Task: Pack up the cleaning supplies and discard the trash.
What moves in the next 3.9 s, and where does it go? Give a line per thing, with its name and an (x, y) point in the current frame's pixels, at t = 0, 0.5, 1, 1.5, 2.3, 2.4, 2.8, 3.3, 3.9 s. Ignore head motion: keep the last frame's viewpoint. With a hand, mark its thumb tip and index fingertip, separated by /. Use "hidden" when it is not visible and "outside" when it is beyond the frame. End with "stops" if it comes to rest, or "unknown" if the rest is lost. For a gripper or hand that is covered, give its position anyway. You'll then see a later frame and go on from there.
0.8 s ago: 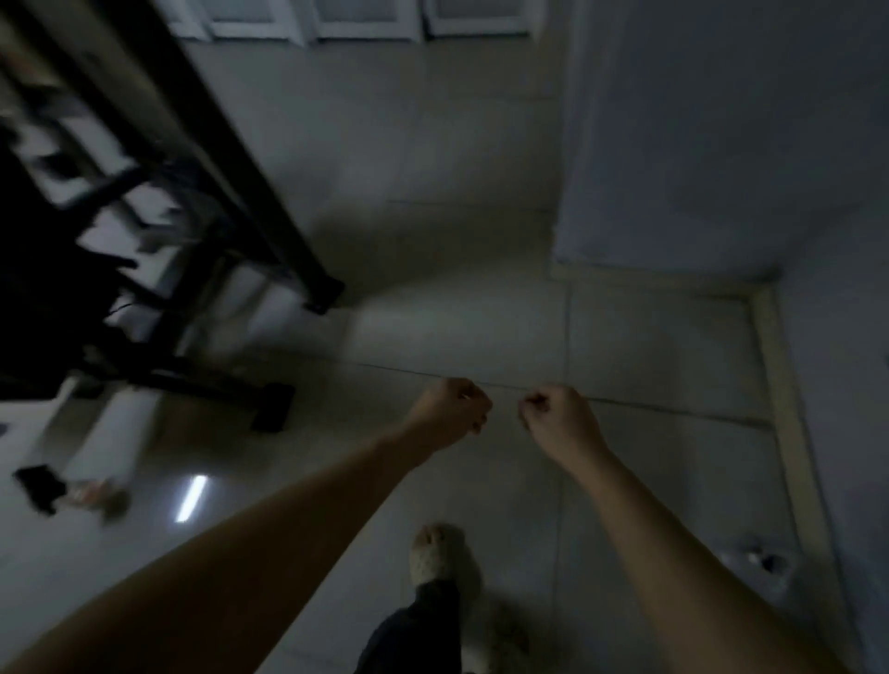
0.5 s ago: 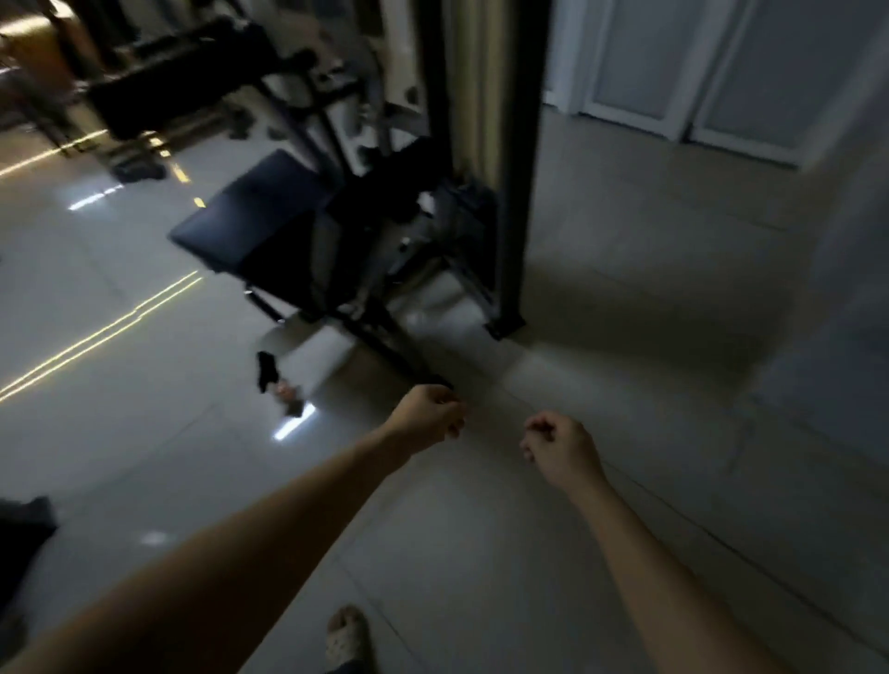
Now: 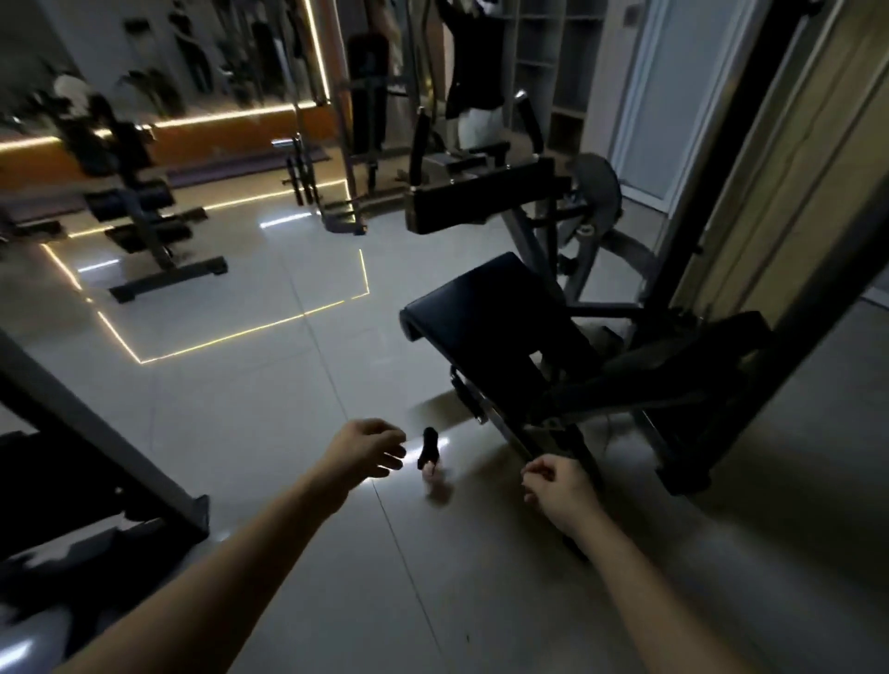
black cleaning cloth: (429, 446) (429, 446) (429, 446) (430, 439) (446, 339) (473, 336) (734, 458) outside hidden
small pink spray bottle: (431, 472) (431, 472) (431, 472) (436, 468) (465, 388) (490, 390) (727, 535) outside outside
left hand: (399, 437)/(403, 445) (342, 395)/(345, 404) (414, 418)/(408, 423) (430, 442)/(426, 447) (455, 322)/(449, 333) (487, 318)/(477, 332) (776, 437)/(743, 457) outside unknown
right hand: (529, 482)/(523, 484) (431, 406)/(434, 406) (428, 430)/(427, 428) (435, 452)/(430, 447) (443, 364)/(470, 355) (465, 363)/(499, 359) (680, 487)/(738, 499) outside unknown

